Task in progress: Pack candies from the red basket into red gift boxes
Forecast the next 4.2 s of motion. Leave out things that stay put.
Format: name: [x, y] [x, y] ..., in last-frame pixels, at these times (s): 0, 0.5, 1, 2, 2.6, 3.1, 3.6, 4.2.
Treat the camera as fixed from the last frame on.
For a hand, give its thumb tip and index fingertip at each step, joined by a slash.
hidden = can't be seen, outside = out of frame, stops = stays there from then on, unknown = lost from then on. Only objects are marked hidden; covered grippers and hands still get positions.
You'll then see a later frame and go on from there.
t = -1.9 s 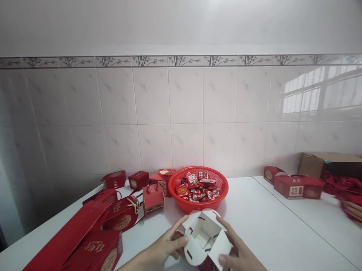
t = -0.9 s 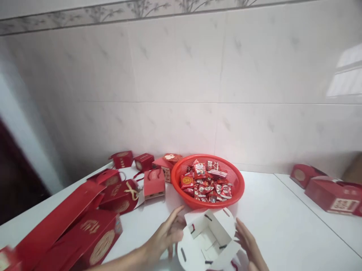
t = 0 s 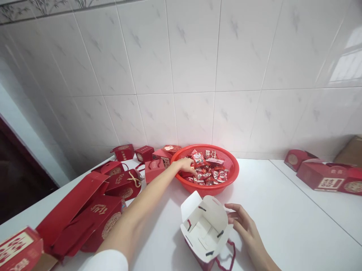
red candy packet with gold emblem: [194, 162] [201, 158] [220, 155] [219, 157] [223, 157] [224, 156] [235, 153] [221, 177]
dark red candy packet with white emblem: hidden hidden hidden [203, 157] [212, 157] [213, 156] [216, 158] [213, 243]
small red wrapped candy: hidden hidden hidden hidden hidden [202, 160] [201, 191] [205, 233]
left hand: [198, 177]/[192, 169] [208, 143]/[199, 153] [201, 172]/[195, 170] [206, 150]/[206, 150] [208, 160]/[209, 160] [206, 161]/[206, 159] [205, 188]/[209, 185] [195, 208]/[195, 209]
right hand: [229, 215]/[224, 208] [229, 176]/[229, 172] [217, 158]/[218, 156] [217, 157]/[216, 156] [216, 159]/[217, 154] [217, 158]/[218, 154] [227, 162]/[224, 150] [216, 183]/[216, 180]

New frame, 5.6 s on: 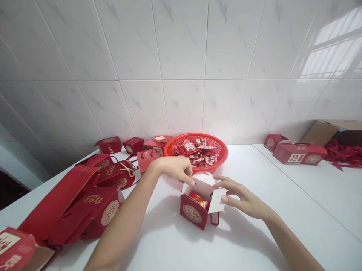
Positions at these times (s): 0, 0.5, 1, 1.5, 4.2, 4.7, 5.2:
dark red gift box with cord handle: [199, 203] [193, 218] [191, 221] [192, 216] [314, 176] stops
light red gift box with white label: [19, 251] [19, 251] [19, 251] [19, 251] outside [39, 259] [104, 236]
left hand: [193, 184]/[188, 186] [197, 221]/[196, 217] [188, 211]/[188, 205] [187, 207]/[191, 204] [36, 241]/[44, 218] unknown
right hand: [221, 197]/[212, 190] [210, 205]/[205, 196] [201, 207]/[199, 189] [211, 191]/[209, 201] [231, 171]/[228, 164] [214, 195]/[206, 185] [206, 199]/[203, 185]

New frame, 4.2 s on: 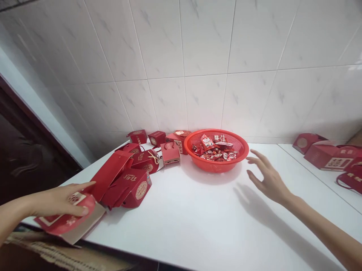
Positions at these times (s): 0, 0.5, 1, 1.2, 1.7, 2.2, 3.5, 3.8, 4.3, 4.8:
light red gift box with white label: [71, 216] [102, 209] [144, 200] [199, 194] [207, 180] [207, 186] [205, 192] [207, 195] [205, 195] [210, 186]
right hand: [253, 168]/[250, 160] [233, 189]/[225, 177] [225, 191]/[222, 177] [224, 191]/[222, 172] [225, 192]/[224, 173] [220, 187]/[213, 177] [225, 184]/[225, 182] [228, 211]/[226, 183] [225, 205]/[222, 179] [229, 191]/[224, 167]

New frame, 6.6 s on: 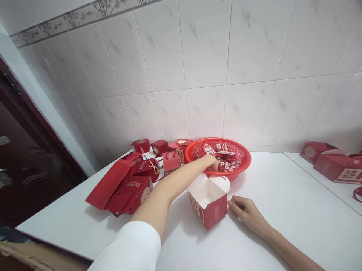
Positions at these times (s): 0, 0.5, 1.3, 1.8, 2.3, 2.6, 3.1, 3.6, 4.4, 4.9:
red plastic basket: [218, 158] [218, 158] [218, 158] [218, 158] [218, 158] [218, 158] [218, 158] [218, 158] [215, 156] [214, 150]
right hand: [227, 200]/[239, 213] [228, 201]/[239, 213] [228, 198]/[239, 211] [229, 196]/[240, 210] [228, 197]/[237, 211] [228, 197]/[238, 212] [227, 197]/[237, 211] [237, 177]/[236, 184] [234, 172]/[233, 171] [232, 170]/[230, 167]

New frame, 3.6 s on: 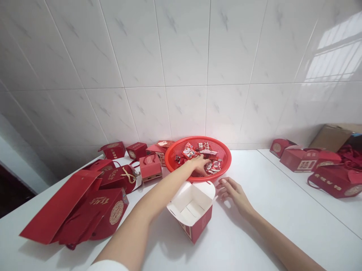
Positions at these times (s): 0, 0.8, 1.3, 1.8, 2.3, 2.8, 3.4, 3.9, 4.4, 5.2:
light red gift box with white label: [192, 212] [192, 212] [191, 215] [182, 209] [182, 209] [188, 207] [197, 204] [192, 200] [184, 200] [184, 200]
red plastic basket: [199, 159] [198, 158] [196, 153] [195, 147] [195, 146] [195, 154] [194, 158] stops
long pale pink candy packet: [208, 152] [208, 152] [208, 152] [208, 152] [208, 152] [208, 152] [208, 152] [208, 152] [208, 152] [197, 151]
left hand: [208, 180]/[211, 163] [208, 181]/[212, 158] [204, 170]/[208, 156] [196, 163]/[197, 165] [192, 163]/[193, 163] unknown
right hand: [220, 179]/[219, 186] [217, 173]/[215, 172] [215, 172]/[213, 169] [211, 166]/[208, 162] [211, 166]/[207, 167] [213, 166]/[208, 179] [214, 180]/[208, 183] [206, 194]/[202, 186] [211, 183]/[208, 190] [207, 149]/[208, 148]

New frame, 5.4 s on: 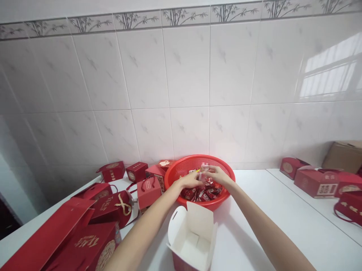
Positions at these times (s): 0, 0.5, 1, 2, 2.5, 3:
red plastic basket: [200, 182] [200, 182] [204, 183] [203, 180] [204, 178] [205, 177]
long pale pink candy packet: [204, 172] [218, 166] [219, 177] [226, 172] [229, 172] [226, 174]
left hand: [202, 184]/[204, 184] [207, 201]/[209, 184] [208, 198]/[205, 184] [212, 188]/[207, 174] [205, 189]/[204, 169] [205, 188]/[206, 181]
right hand: [204, 172]/[205, 170] [216, 165]/[217, 167] [214, 178]/[215, 178] [221, 172]/[220, 173] [223, 174]/[223, 172] [218, 175]/[219, 174]

